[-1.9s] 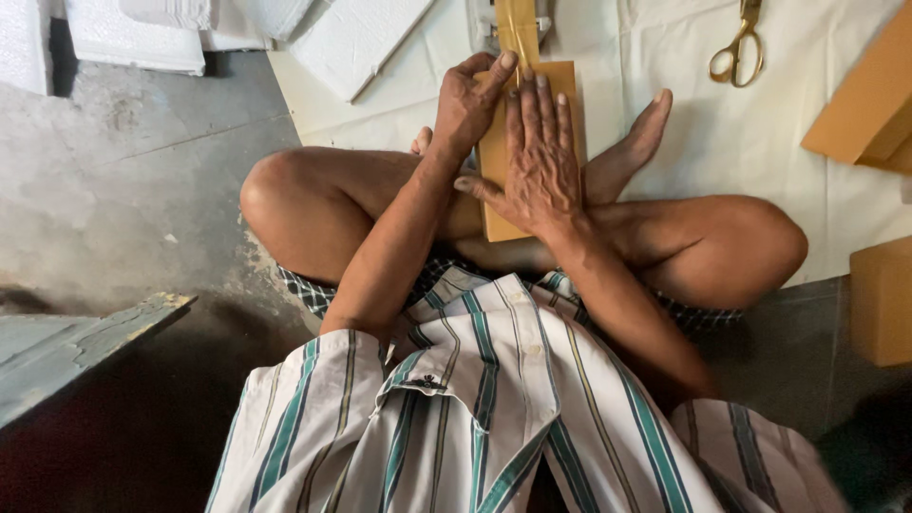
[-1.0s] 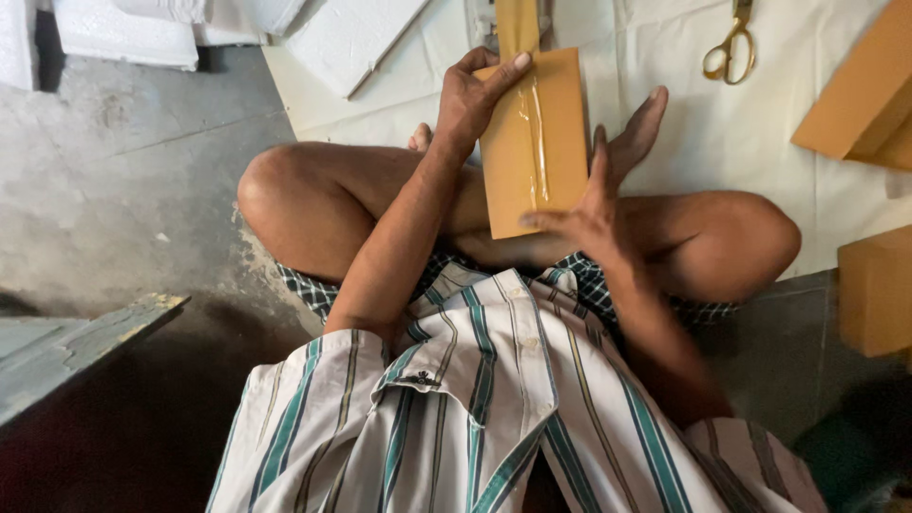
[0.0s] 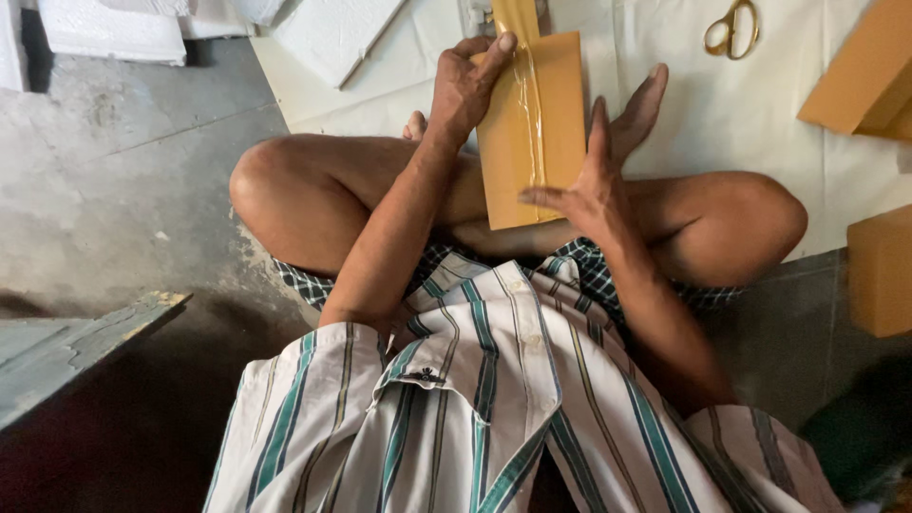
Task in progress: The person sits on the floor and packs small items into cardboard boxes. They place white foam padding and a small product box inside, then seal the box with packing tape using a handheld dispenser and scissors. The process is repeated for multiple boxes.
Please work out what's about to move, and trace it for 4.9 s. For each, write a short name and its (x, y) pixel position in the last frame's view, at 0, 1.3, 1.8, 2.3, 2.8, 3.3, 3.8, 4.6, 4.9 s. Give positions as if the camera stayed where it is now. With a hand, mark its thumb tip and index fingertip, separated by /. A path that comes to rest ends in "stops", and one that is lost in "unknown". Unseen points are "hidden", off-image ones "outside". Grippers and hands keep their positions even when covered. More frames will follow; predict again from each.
small brown cardboard box: (532, 131) (510, 82) (504, 94) (509, 93) (515, 97) stops
left hand: (509, 43)/(502, 55) outside/(483, 29) (504, 94)/(479, 39) (509, 101)/(482, 46) (513, 111)/(490, 54) stops
right hand: (520, 198)/(610, 96) (493, 137)/(548, 57) (548, 72)/(575, 4) (492, 52)/(524, 43) outside/(541, 29) (500, 18)/(533, 38) (533, 25)/(539, 38) (507, 48)/(551, 63) (505, 28)/(554, 42)

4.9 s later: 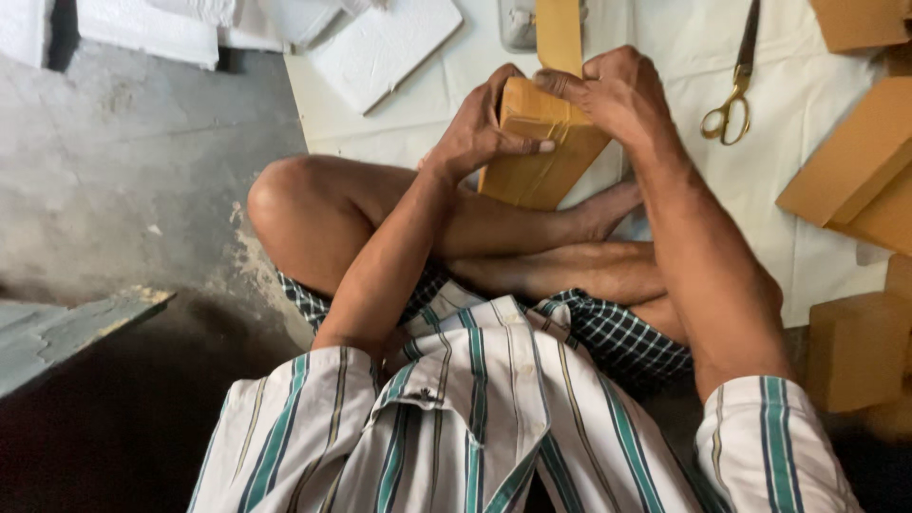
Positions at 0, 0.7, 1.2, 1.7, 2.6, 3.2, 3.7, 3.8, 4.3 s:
small brown cardboard box: (544, 140) (550, 147) (553, 158) (539, 175) (537, 181) (546, 175) (540, 161) (541, 160) (546, 157)
left hand: (546, 158)/(527, 103) (493, 101)/(537, 109) (467, 33)/(531, 58) (503, 119)/(468, 128) (519, 68)/(508, 74) (515, 63)/(512, 70) (509, 74)/(515, 86) (508, 73)/(517, 87) (505, 67)/(523, 81)
right hand: (541, 84)/(579, 101) (606, 87)/(559, 109) (596, 119)/(571, 133) (592, 149)/(567, 149) (561, 165)/(567, 117) (584, 169)/(589, 127) (603, 146)/(595, 109) (604, 140)/(617, 113) (598, 139)/(598, 105)

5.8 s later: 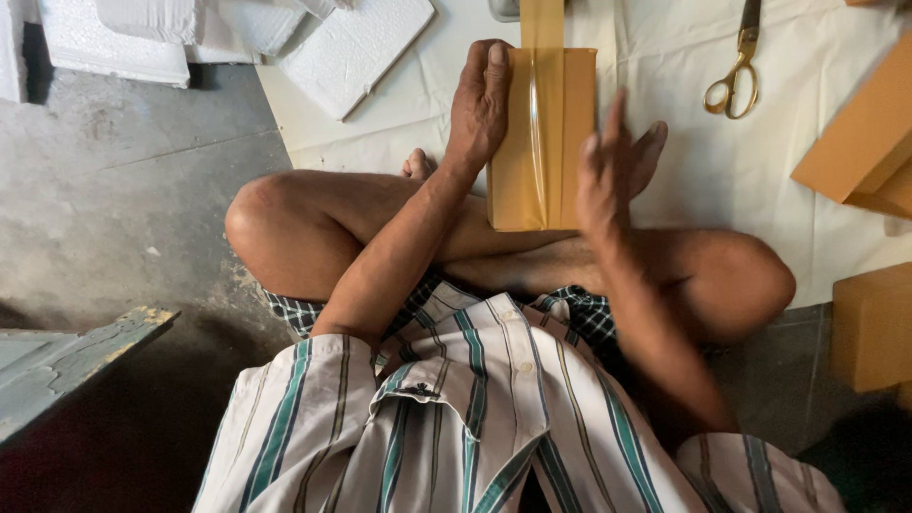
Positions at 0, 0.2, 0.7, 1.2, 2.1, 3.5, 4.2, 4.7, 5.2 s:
small brown cardboard box: (542, 140) (540, 138) (543, 142) (542, 140) (549, 140) (554, 140) (551, 138) (552, 143) (553, 121)
grey dispenser with brown packing tape: (526, 9) (526, 9) (526, 9) (526, 9) (526, 9) (526, 9) (526, 9) (526, 9) outside
left hand: (499, 51)/(514, 57) (499, 51)/(513, 56) (499, 54)/(513, 58) (501, 50)/(515, 61) (505, 47)/(519, 57) (512, 52)/(525, 63) (507, 49)/(521, 63) outside/(545, 20) outside
right hand: (589, 155)/(626, 96) (503, 258)/(549, 177) (466, 175)/(525, 79) (536, 216)/(603, 123) (552, 174)/(618, 123) (550, 41)/(568, 79) (548, 186)/(591, 128) (555, 133)/(550, 110) (557, 122)/(570, 61)

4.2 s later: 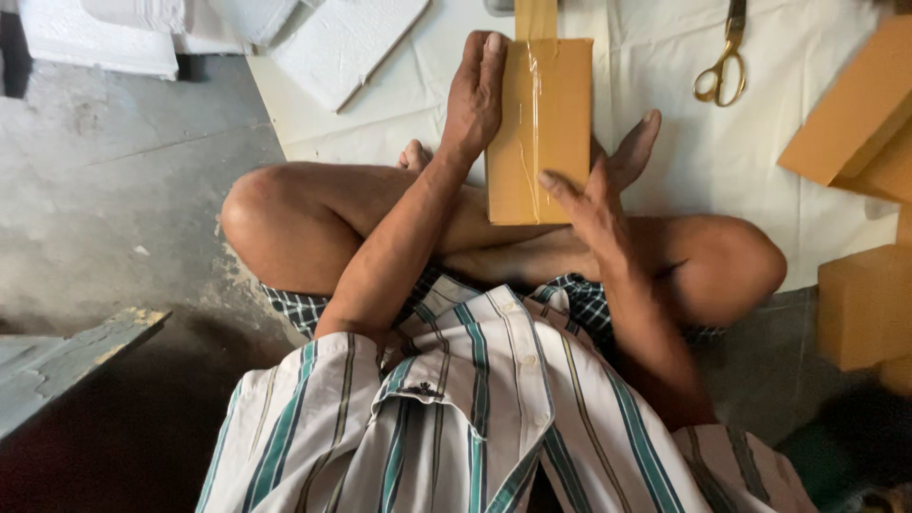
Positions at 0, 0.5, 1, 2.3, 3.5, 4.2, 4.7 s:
small brown cardboard box: (539, 133) (540, 137) (540, 115) (521, 135) (528, 137) (512, 127) (514, 128)
grey dispenser with brown packing tape: (522, 6) (522, 6) outside outside stops
left hand: (492, 42)/(507, 56) outside/(530, 12) outside (530, 47)/(520, 82) (522, 71)/(527, 94) outside/(515, 18) (515, 28)/(515, 51)
right hand: (537, 181)/(578, 121) (543, 127)/(537, 103) (545, 116)/(556, 53) (530, 152)/(564, 69) (514, 162)/(556, 102) (506, 137)/(521, 105) (506, 142)/(523, 99)

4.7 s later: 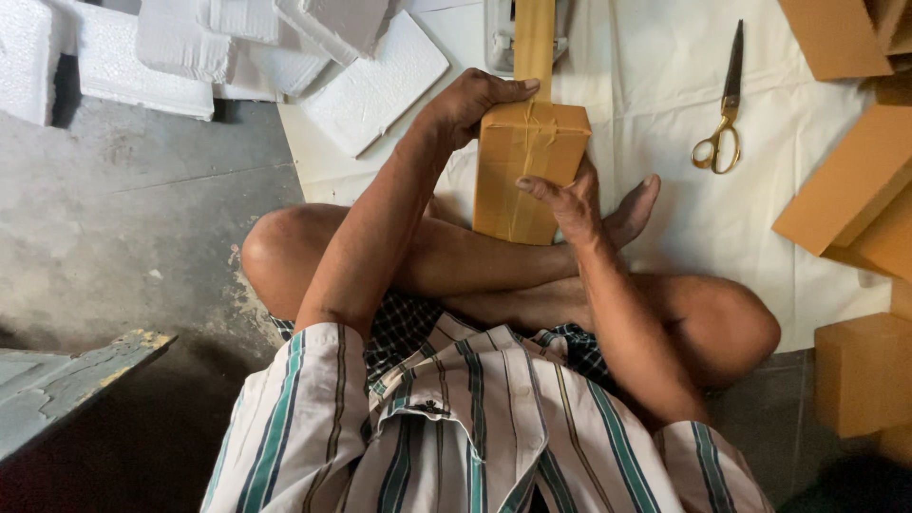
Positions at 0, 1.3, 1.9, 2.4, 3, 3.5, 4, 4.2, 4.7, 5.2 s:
small brown cardboard box: (529, 170) (533, 168) (532, 168) (532, 173) (535, 172) (536, 171) (531, 172) (531, 172) (524, 204) (550, 251)
brass-handled scissors: (728, 111) (728, 111) (722, 115) (713, 131) (632, 93) (591, 83) (584, 87) (585, 91) (644, 129) (688, 170)
left hand: (534, 84)/(531, 103) (535, 88)/(533, 103) (530, 91)/(529, 101) (531, 93)/(532, 103) (536, 94)/(534, 105) (538, 94)/(534, 105) (533, 94)/(529, 104) (532, 96)/(529, 106) (524, 156)/(516, 172) (563, 247)/(545, 259)
right hand: (522, 181)/(538, 145) (609, 129)/(600, 123) (701, 155)/(716, 154) (731, 165)/(728, 150) (663, 135)/(661, 126) (630, 123)/(626, 109) (618, 121)/(624, 118) (621, 121)/(629, 119) (675, 151)/(668, 139) (576, 252)/(572, 245)

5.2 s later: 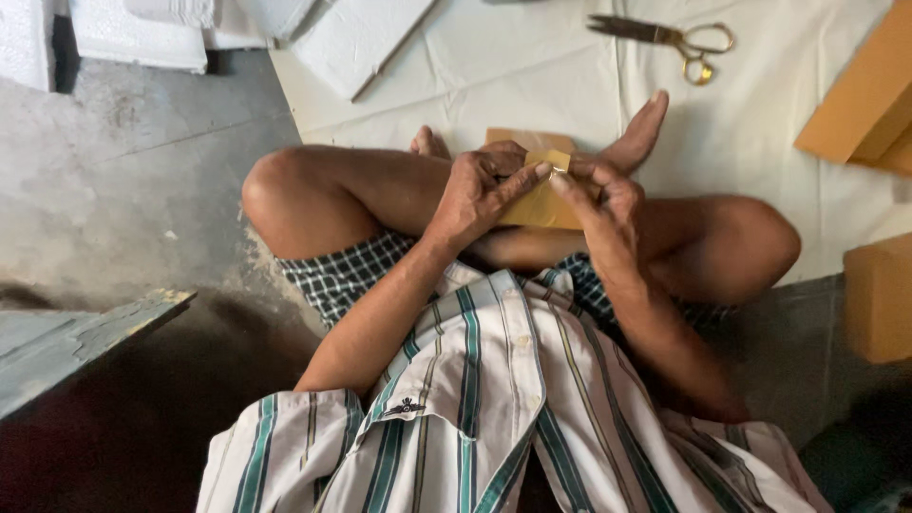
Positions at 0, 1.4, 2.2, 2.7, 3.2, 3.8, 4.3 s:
small brown cardboard box: (530, 181) (536, 163) (537, 159) (552, 167) (532, 195) (531, 207) (556, 209)
left hand: (541, 175)/(525, 190) (495, 182)/(500, 159) (540, 246)/(566, 210) (487, 181)/(466, 134) (471, 141)/(452, 140) (478, 153)/(461, 166) (457, 215)/(472, 186)
right hand: (563, 179)/(558, 172) (540, 177)/(586, 137) (563, 173)/(582, 148) (614, 185)/(620, 131) (592, 173)/(581, 163) (586, 164)/(587, 162) (657, 193)/(599, 178)

